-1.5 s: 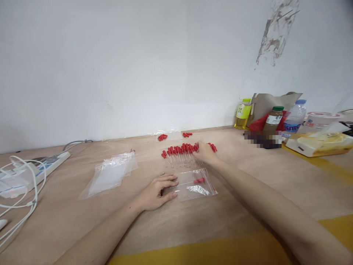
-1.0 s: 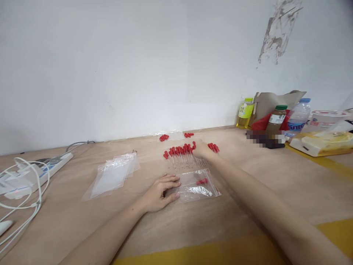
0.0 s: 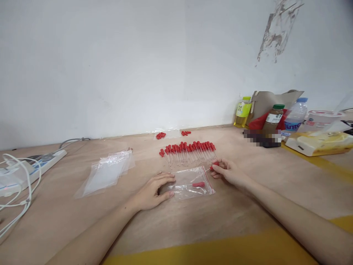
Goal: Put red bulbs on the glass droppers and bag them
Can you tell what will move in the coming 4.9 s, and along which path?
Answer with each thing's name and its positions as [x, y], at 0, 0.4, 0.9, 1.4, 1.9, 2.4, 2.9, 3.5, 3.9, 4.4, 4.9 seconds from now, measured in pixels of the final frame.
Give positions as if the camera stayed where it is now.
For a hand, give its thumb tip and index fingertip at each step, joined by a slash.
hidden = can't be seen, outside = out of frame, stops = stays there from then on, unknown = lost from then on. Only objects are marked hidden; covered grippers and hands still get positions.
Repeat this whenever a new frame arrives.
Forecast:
glass dropper with red bulb: [206, 172] [198, 179] [191, 182] [189, 180] [189, 180] [189, 180] [189, 180] hidden hidden hidden hidden
glass dropper with red bulb: hidden hidden hidden hidden hidden [216, 149] [214, 161] [207, 168] [191, 180] [188, 179] [188, 179]
left hand: [173, 193]/[177, 181] [173, 194]/[177, 178] [174, 194]/[177, 179] [173, 190]/[171, 191] [173, 192]/[177, 182] [173, 192]/[178, 180] [173, 191]/[177, 179] [173, 191]/[176, 176] [173, 192]/[176, 177] [173, 192]/[182, 185] [173, 192]/[180, 180]
right hand: [211, 166]/[214, 165] [205, 179]/[203, 174] [205, 179]/[201, 179] [206, 159]/[206, 160] [192, 152]/[192, 150] [214, 149]/[217, 141] [215, 157]/[218, 157] [211, 167]/[216, 164] [205, 176]/[203, 175] [205, 177]/[198, 170] [206, 153]/[207, 150]

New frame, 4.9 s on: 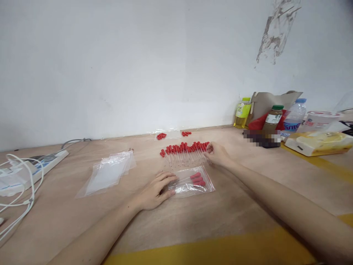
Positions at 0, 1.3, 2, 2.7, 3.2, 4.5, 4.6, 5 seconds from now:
glass dropper with red bulb: hidden [219, 164] [204, 175] [189, 177] stops
glass dropper with red bulb: hidden hidden hidden hidden hidden [214, 164] [213, 163] [206, 168]
right hand: [206, 153]/[207, 150] [227, 153]/[226, 154] [211, 165]/[214, 168] [207, 157]/[208, 157] [195, 145]/[197, 144] [217, 155]/[220, 155] [217, 155]/[221, 155] [213, 161]/[218, 161]

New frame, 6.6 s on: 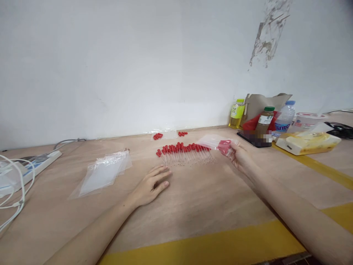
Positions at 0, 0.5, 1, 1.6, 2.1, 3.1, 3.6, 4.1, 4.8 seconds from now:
clear zip bag: [108, 171] [108, 169] [114, 162] [180, 185] [179, 186] [185, 184] [187, 183] stops
glass dropper with red bulb: hidden hidden hidden hidden hidden [208, 163] [200, 178] [186, 185] [187, 185]
left hand: [168, 182]/[173, 173] [116, 165]/[111, 168] [129, 160]/[130, 162] [171, 188]/[178, 180] [169, 194]/[176, 184] [172, 194]/[179, 182] [173, 195]/[180, 181] [174, 195]/[181, 182] [172, 192]/[180, 187]
right hand: [230, 143]/[228, 142] [224, 151]/[227, 147] [224, 151]/[226, 149] [205, 152]/[205, 153] [199, 151]/[200, 150] [207, 158]/[212, 152] [210, 177]/[207, 175] unknown

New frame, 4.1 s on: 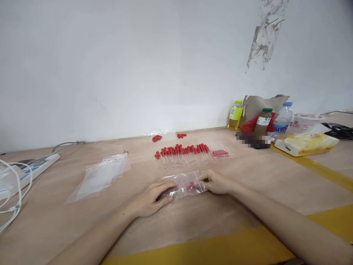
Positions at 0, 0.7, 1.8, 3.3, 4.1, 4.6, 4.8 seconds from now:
glass dropper with red bulb: hidden hidden [209, 165] [185, 185] [185, 185] [185, 185] hidden
glass dropper with red bulb: hidden hidden hidden hidden [208, 164] [204, 169] [196, 176]

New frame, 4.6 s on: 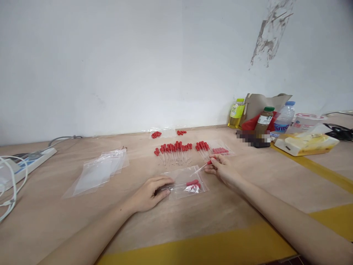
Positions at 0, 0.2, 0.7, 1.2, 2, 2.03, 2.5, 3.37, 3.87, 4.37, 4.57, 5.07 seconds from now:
glass dropper with red bulb: [204, 166] [196, 173] [185, 180] [184, 181] [184, 181] [184, 181] [184, 181] hidden hidden hidden hidden hidden
glass dropper with red bulb: hidden hidden hidden hidden [205, 147] [207, 149] [208, 160] [184, 177] stops
glass dropper with red bulb: hidden hidden hidden hidden hidden hidden hidden hidden hidden hidden [208, 152] [209, 161]
left hand: [169, 191]/[177, 183] [168, 192]/[177, 181] [170, 192]/[176, 181] [169, 191]/[173, 187] [170, 193]/[176, 185] [170, 193]/[176, 185] [169, 192]/[175, 183] [170, 192]/[174, 176] [170, 192]/[176, 182] stops
right hand: [209, 158]/[210, 159] [205, 167]/[205, 167] [200, 175]/[201, 172] [205, 153]/[206, 155] [203, 147]/[205, 144] [204, 148]/[206, 143] [207, 156]/[213, 150] [194, 173]/[195, 172] [203, 155]/[201, 155] [197, 157]/[196, 146] [203, 152]/[203, 144] [206, 160]/[214, 152]

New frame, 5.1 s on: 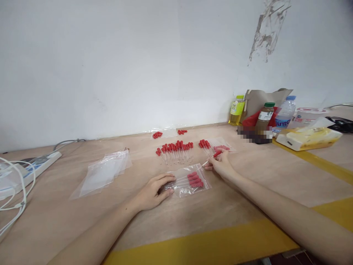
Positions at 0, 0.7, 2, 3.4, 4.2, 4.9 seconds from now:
clear zip bag: [188, 180] [187, 181] [188, 180] [217, 144] [216, 146] [219, 145]
clear zip bag: hidden hidden [105, 172] [108, 172] [165, 179] [169, 185]
glass dropper with red bulb: [211, 159] [193, 171] [185, 174] hidden hidden hidden
left hand: [172, 190]/[178, 179] [173, 190]/[178, 176] [172, 190]/[179, 179] [128, 167]/[127, 164] [174, 198]/[183, 192] [173, 193]/[181, 185]
right hand: [207, 158]/[215, 150] [200, 168]/[199, 164] [196, 171]/[193, 172] [219, 147]/[227, 147] [212, 152]/[211, 152] [205, 148]/[212, 148]

